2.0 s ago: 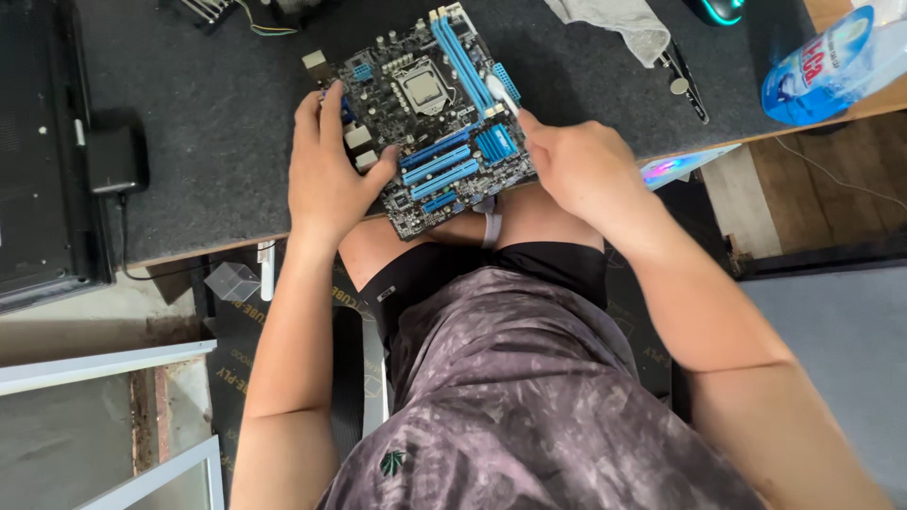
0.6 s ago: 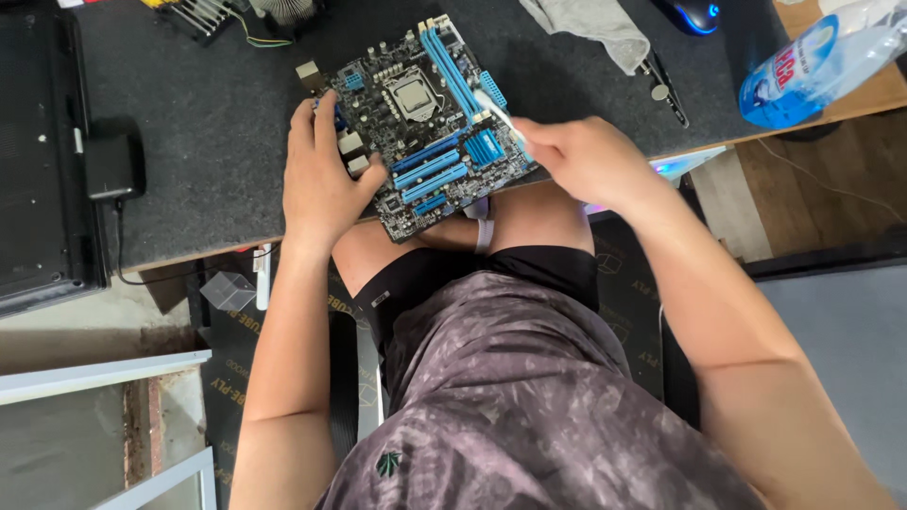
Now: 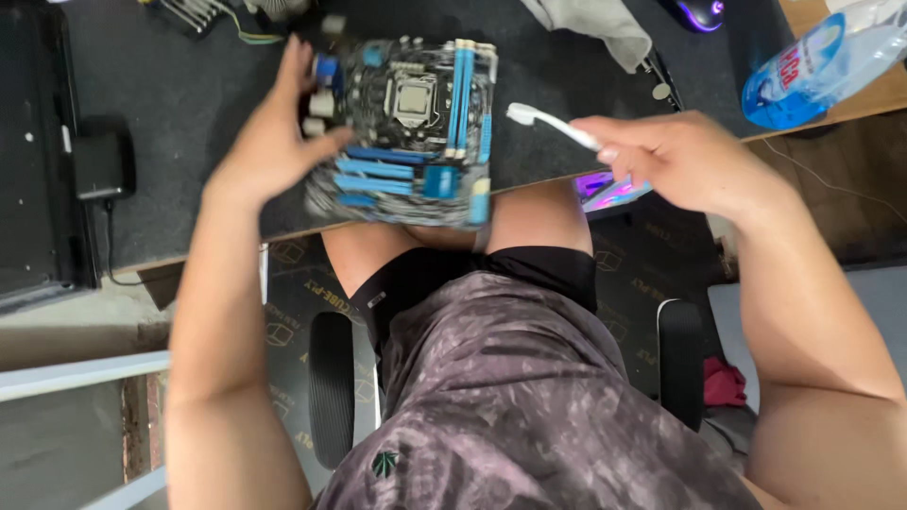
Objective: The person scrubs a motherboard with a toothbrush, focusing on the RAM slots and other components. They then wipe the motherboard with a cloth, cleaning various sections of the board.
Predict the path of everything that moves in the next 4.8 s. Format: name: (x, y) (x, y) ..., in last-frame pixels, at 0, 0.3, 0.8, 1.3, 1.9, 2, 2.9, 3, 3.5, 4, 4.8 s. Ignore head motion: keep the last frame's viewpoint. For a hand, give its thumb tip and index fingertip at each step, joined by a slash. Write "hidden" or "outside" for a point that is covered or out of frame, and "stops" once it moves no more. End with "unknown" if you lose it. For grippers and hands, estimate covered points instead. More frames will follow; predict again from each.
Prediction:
white toothbrush: (584, 139) (514, 145) (478, 160) (478, 161) (520, 180) (518, 185) (491, 186) (512, 180) (514, 174) (511, 168) (522, 187)
left hand: (352, 134)/(299, 41) (354, 75)/(337, 50) (339, 62)/(326, 71) (334, 56)/(322, 40) (333, 60)/(321, 73) (329, 59)/(315, 75) (328, 64)/(325, 72) (330, 62)/(315, 86) (330, 63)/(312, 84) (332, 61)/(318, 83) (325, 60)/(327, 47)
right hand: (614, 155)/(575, 132) (536, 154)/(509, 137) (525, 143)/(470, 160) (537, 141)/(476, 159) (553, 196)/(524, 176) (560, 226)/(528, 184) (512, 214)/(494, 188) (532, 202)/(516, 176) (536, 205)/(521, 176) (531, 200)/(515, 170) (541, 210)/(523, 183)

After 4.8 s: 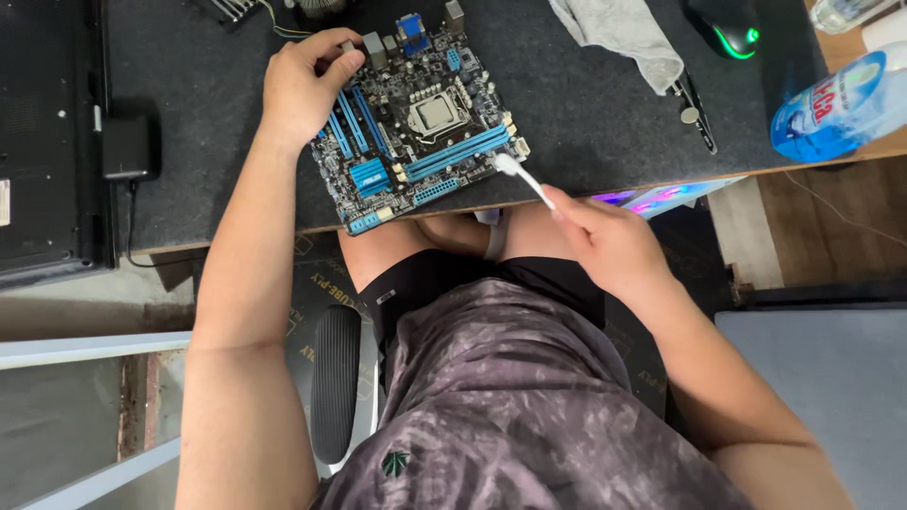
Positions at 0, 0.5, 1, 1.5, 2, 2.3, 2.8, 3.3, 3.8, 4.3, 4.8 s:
white toothbrush: (544, 195) (530, 186) (557, 192) (526, 189) (550, 191) (558, 190) (536, 159) (529, 160) (520, 186) (494, 218) (477, 193)
right hand: (561, 220)/(546, 191) (548, 221)/(533, 189) (574, 216)/(561, 187) (539, 214)/(524, 181) (566, 210)/(549, 184) (576, 202)/(548, 179) (570, 150)/(533, 159) (584, 145)/(528, 161) (562, 176)/(522, 189) (521, 253)/(497, 222) (494, 238)/(483, 191)

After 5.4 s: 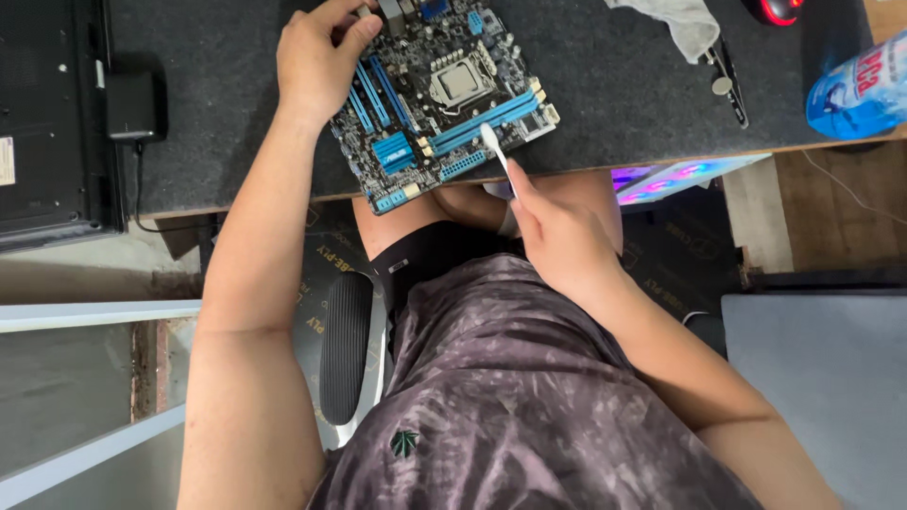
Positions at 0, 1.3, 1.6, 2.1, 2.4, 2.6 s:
white toothbrush: (507, 167) (545, 149) (540, 148) (541, 154) (552, 161) (579, 153)
right hand: (519, 211)/(511, 163) (555, 186)/(547, 141) (553, 184)/(537, 140) (556, 200)/(539, 154) (571, 211)/(549, 168) (591, 175)/(577, 138)

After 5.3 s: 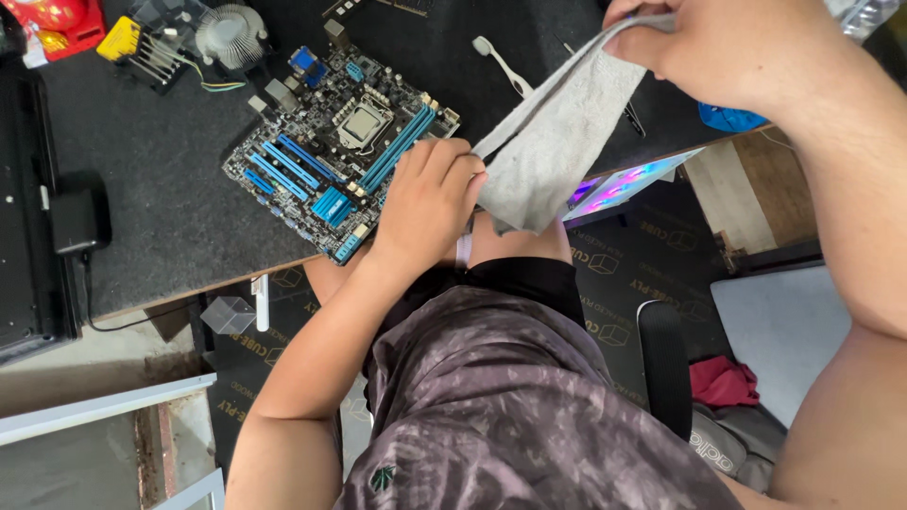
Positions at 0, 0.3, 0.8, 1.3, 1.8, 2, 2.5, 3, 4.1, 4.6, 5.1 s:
grey cloth: (556, 139) (531, 162) (475, 206) (461, 218) (525, 244) (497, 244) (464, 230) (438, 276) (523, 107) (515, 167) (517, 174)
left hand: (482, 171)/(473, 170) (447, 177)/(442, 172) (431, 188)/(418, 164) (349, 215)/(329, 194) (418, 267)/(410, 269) (435, 258)/(429, 264) (452, 266)/(453, 261) (442, 301)/(438, 297) unknown

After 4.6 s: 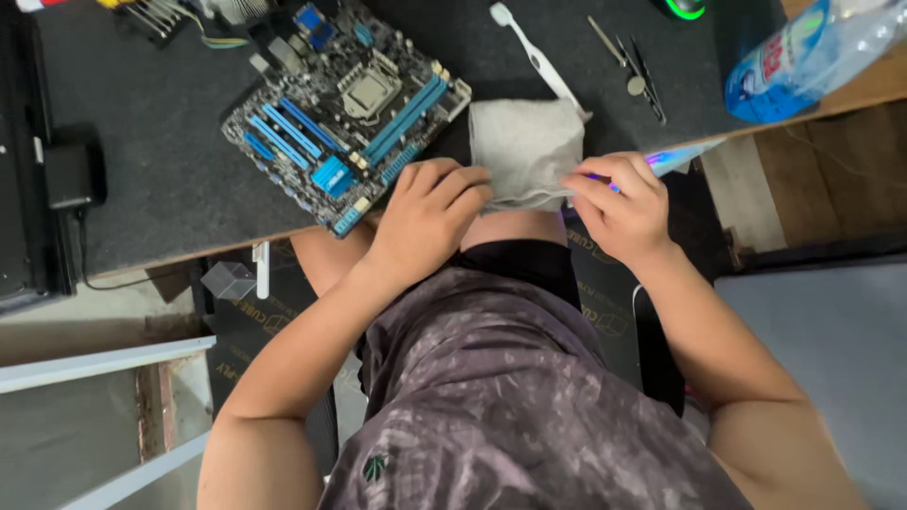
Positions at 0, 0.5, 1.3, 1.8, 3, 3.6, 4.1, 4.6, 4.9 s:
grey cloth: (526, 150) (528, 157) (520, 248) (498, 101) (476, 112) (484, 120) (466, 110) (452, 127) (432, 139)
left hand: (484, 195)/(484, 197) (504, 261)/(493, 240) (516, 246)/(505, 213) (412, 206)/(408, 174) (373, 188)/(346, 151) stops
right hand: (577, 180)/(565, 181) (586, 173)/(596, 174) (545, 214)/(550, 162) (491, 112)/(493, 88) (490, 132)/(462, 127) (498, 128)/(471, 124) (472, 119)/(446, 131) (460, 129)/(431, 134) (445, 142)/(420, 149)

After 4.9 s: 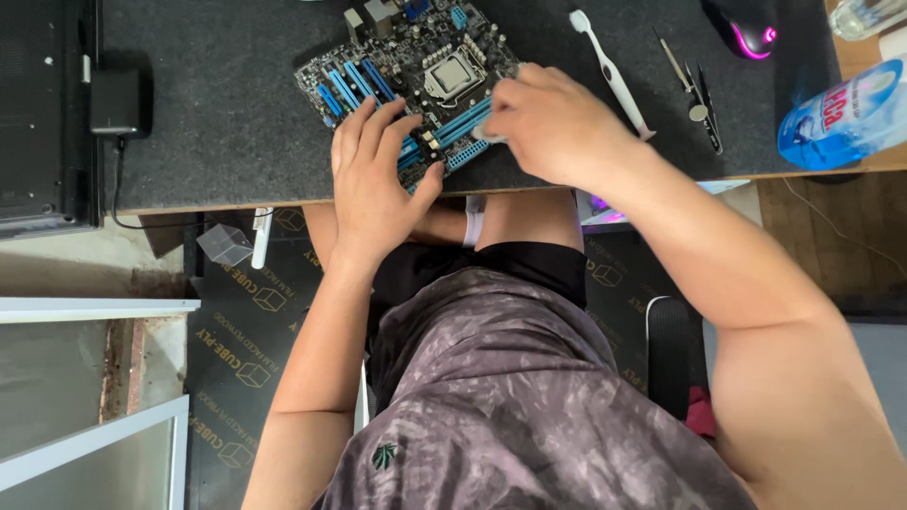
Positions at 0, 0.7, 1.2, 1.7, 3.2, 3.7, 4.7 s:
grey cloth: (490, 127) (531, 126) (524, 109) (520, 91) (458, 140) (440, 167) (448, 162)
left hand: (436, 162)/(420, 122) (436, 161)/(421, 122) (436, 160)/(421, 122) (436, 159)/(421, 121) (422, 149)/(418, 121) stops
right hand: (511, 132)/(483, 134) (550, 126)/(501, 130) (558, 134)/(508, 114) (532, 123)/(495, 102) (467, 148)/(445, 135) (445, 175)/(435, 175) (459, 197)/(429, 162)

